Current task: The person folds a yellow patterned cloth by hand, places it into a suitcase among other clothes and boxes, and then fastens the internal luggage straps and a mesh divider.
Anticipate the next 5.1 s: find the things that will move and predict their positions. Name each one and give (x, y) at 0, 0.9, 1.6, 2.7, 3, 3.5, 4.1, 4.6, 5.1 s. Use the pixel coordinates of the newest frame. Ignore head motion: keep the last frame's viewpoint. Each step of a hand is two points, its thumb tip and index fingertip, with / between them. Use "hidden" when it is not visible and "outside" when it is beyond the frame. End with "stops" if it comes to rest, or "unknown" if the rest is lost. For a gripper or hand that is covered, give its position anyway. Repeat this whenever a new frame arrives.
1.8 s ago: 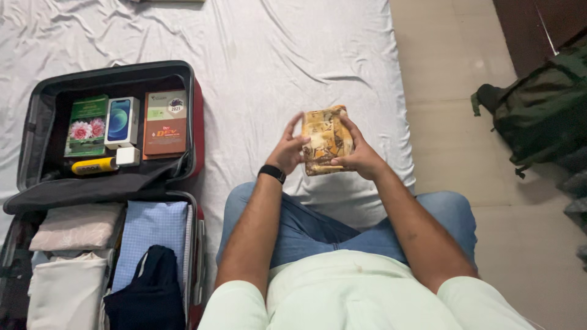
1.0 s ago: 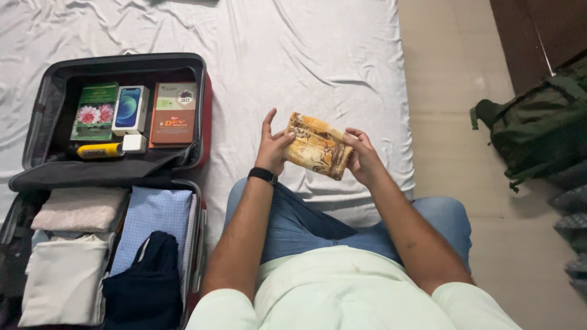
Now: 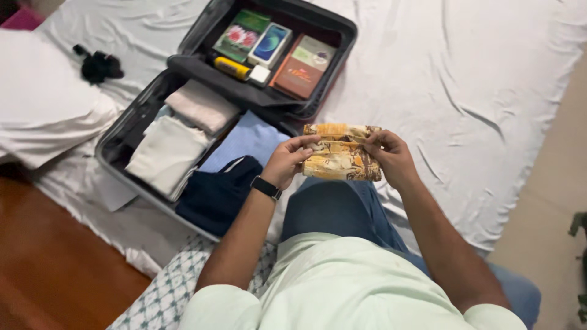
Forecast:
yellow patterned cloth: (341, 152) (244, 164) (191, 189) (198, 189) (202, 184) (203, 186) (202, 186) (201, 186) (197, 187)
left hand: (311, 151)/(318, 139) (209, 166)/(211, 152) (158, 177)/(162, 167) (168, 157)/(151, 148) (176, 157)/(156, 149) (177, 160)/(155, 150) (176, 161)/(155, 153) (174, 161)/(154, 152) (171, 159)/(151, 151)
right hand: (368, 145)/(369, 142) (267, 166)/(267, 152) (215, 196)/(211, 187) (203, 209)/(193, 197) (213, 214)/(190, 194) (215, 215)/(192, 196) (216, 218)/(192, 198) (219, 217)/(193, 197) (224, 217)/(203, 198)

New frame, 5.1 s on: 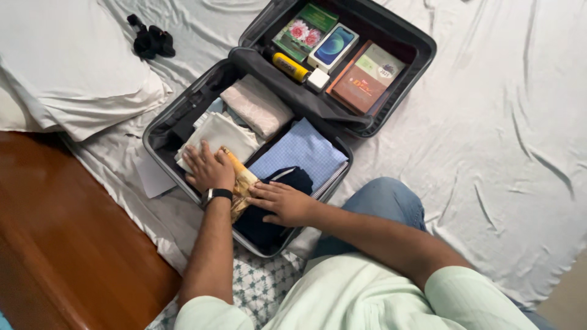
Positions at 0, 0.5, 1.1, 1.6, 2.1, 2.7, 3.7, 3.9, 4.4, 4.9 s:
yellow patterned cloth: (238, 181) (230, 178) (230, 178) (225, 169) (238, 164) (277, 146) (388, 100) (394, 102) (390, 102) (388, 97)
open hard-shell suitcase: (295, 104) (297, 95) (295, 93) (298, 93) (316, 101) (373, 103) (496, 141) (500, 151) (494, 158) (491, 155)
folded navy garment: (271, 218) (271, 218) (271, 218) (267, 195) (276, 195) (308, 185) (385, 150) stops
folded blue checked shirt: (303, 155) (303, 155) (303, 155) (305, 141) (318, 150) (358, 150) (450, 158) (453, 163) (448, 169) (442, 166)
folded striped shirt: (328, 183) (328, 183) (328, 183) (320, 175) (328, 188) (361, 191) (425, 186) (428, 190) (420, 193) (412, 189)
left hand: (221, 151)/(202, 140) (198, 167)/(172, 161) (205, 167)/(194, 172) (204, 162)/(196, 160) (219, 153)/(216, 150) (261, 132)/(260, 132) (394, 75)/(392, 70) (403, 77)/(401, 71) (400, 80)/(398, 72) (386, 85)/(384, 84)
right hand: (266, 221)/(248, 199) (343, 113)/(342, 92) (392, 84)/(425, 70) (401, 98)/(401, 92) (431, 112)/(430, 108) (498, 139)/(499, 140) outside (586, 258)/(586, 261) (553, 268)/(552, 270) (533, 265)/(536, 270)

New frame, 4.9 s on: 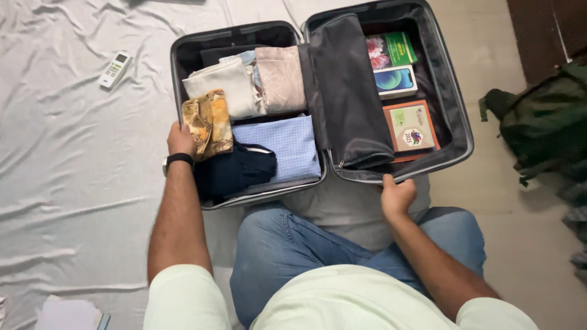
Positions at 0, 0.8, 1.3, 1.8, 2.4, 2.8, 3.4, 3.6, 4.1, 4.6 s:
gray luggage strap with buckle: hidden hidden hidden hidden hidden hidden hidden hidden (237, 31) (237, 15)
folded navy garment: (236, 170) (247, 160) stops
left hand: (185, 125)/(185, 123) (220, 148)/(196, 132) (232, 152)/(210, 135) (232, 153)/(208, 136) (229, 105)/(211, 83) (231, 78)/(217, 56) (234, 61)/(221, 44) stops
right hand: (388, 175)/(392, 175) (387, 171)/(384, 173) (379, 174)/(379, 182) (373, 131)/(382, 117) (273, 126)/(276, 96) (253, 88)/(254, 61) (248, 34)/(247, 23) (249, 39)/(249, 31) (234, 29)/(233, 22) outside

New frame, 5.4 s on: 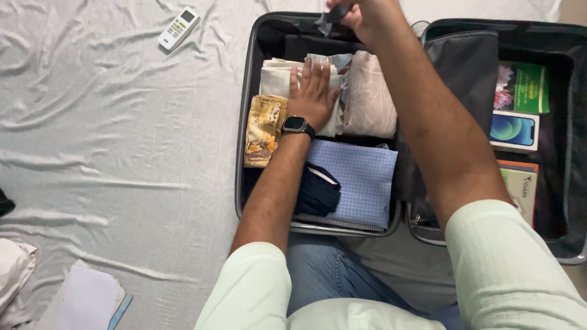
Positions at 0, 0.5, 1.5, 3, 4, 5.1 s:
gray luggage strap with buckle: (337, 30) (327, 41) (323, 43) (327, 54) (314, 78) (319, 119)
left hand: (337, 89)/(326, 63) (337, 89)/(325, 63) (337, 92)/(325, 68) (325, 63)/(311, 47) (314, 83)/(303, 76) (318, 138)/(318, 127)

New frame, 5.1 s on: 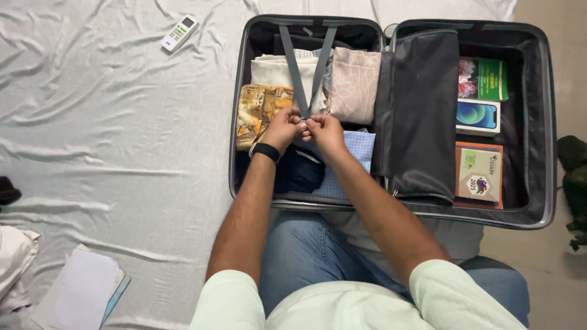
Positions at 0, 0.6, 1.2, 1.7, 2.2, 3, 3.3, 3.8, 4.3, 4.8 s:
gray luggage strap with buckle: (305, 105) (301, 80) (301, 74) (299, 77) (300, 84) (298, 113) (296, 113) (297, 92) (299, 77) (293, 90)
folded navy garment: (297, 171) (297, 171) (297, 171) (297, 171) (297, 171) (297, 171) (297, 171) (297, 171) (297, 171) (292, 181)
folded blue checked shirt: (353, 158) (353, 158) (353, 158) (353, 158) (353, 158) (353, 158) (353, 158) (353, 158) (353, 158) (327, 162)
left hand: (304, 123)/(304, 114) (300, 90)/(294, 86) (297, 69)/(297, 77) (291, 72)/(293, 83) (294, 81)/(297, 88) (299, 120)/(298, 123) (298, 119)/(296, 122) (299, 95)/(298, 99) (303, 95)/(286, 79) (292, 198)/(289, 173)
right hand: (308, 120)/(305, 122) (309, 87)/(307, 84) (308, 79)/(305, 82) (306, 82)/(303, 83) (305, 90)/(300, 95) (303, 123)/(301, 126) (300, 143)/(300, 143) (301, 187)/(302, 182) (301, 194)/(304, 183) (318, 216)/(298, 189)

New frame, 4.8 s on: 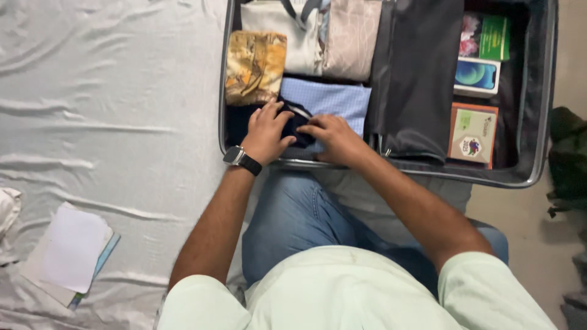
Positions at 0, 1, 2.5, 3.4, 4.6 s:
gray luggage strap with buckle: hidden hidden (289, 137) (273, 147) (304, 117)
folded navy garment: (292, 126) (298, 103) (301, 96) (303, 95) (262, 117)
folded blue checked shirt: (330, 105) (331, 99) (334, 95) (335, 92) (342, 96)
folded striped shirt: (303, 153) (299, 123) (324, 120) (325, 123) (312, 140)
left hand: (293, 140)/(291, 113) (285, 116)/(293, 101) (287, 112)/(295, 93) (287, 111)/(298, 92) (302, 136)/(298, 124)
right hand: (319, 158)/(300, 130) (306, 138)/(299, 130) (304, 143)/(301, 142) (274, 154)/(280, 141) (310, 120)/(310, 99)

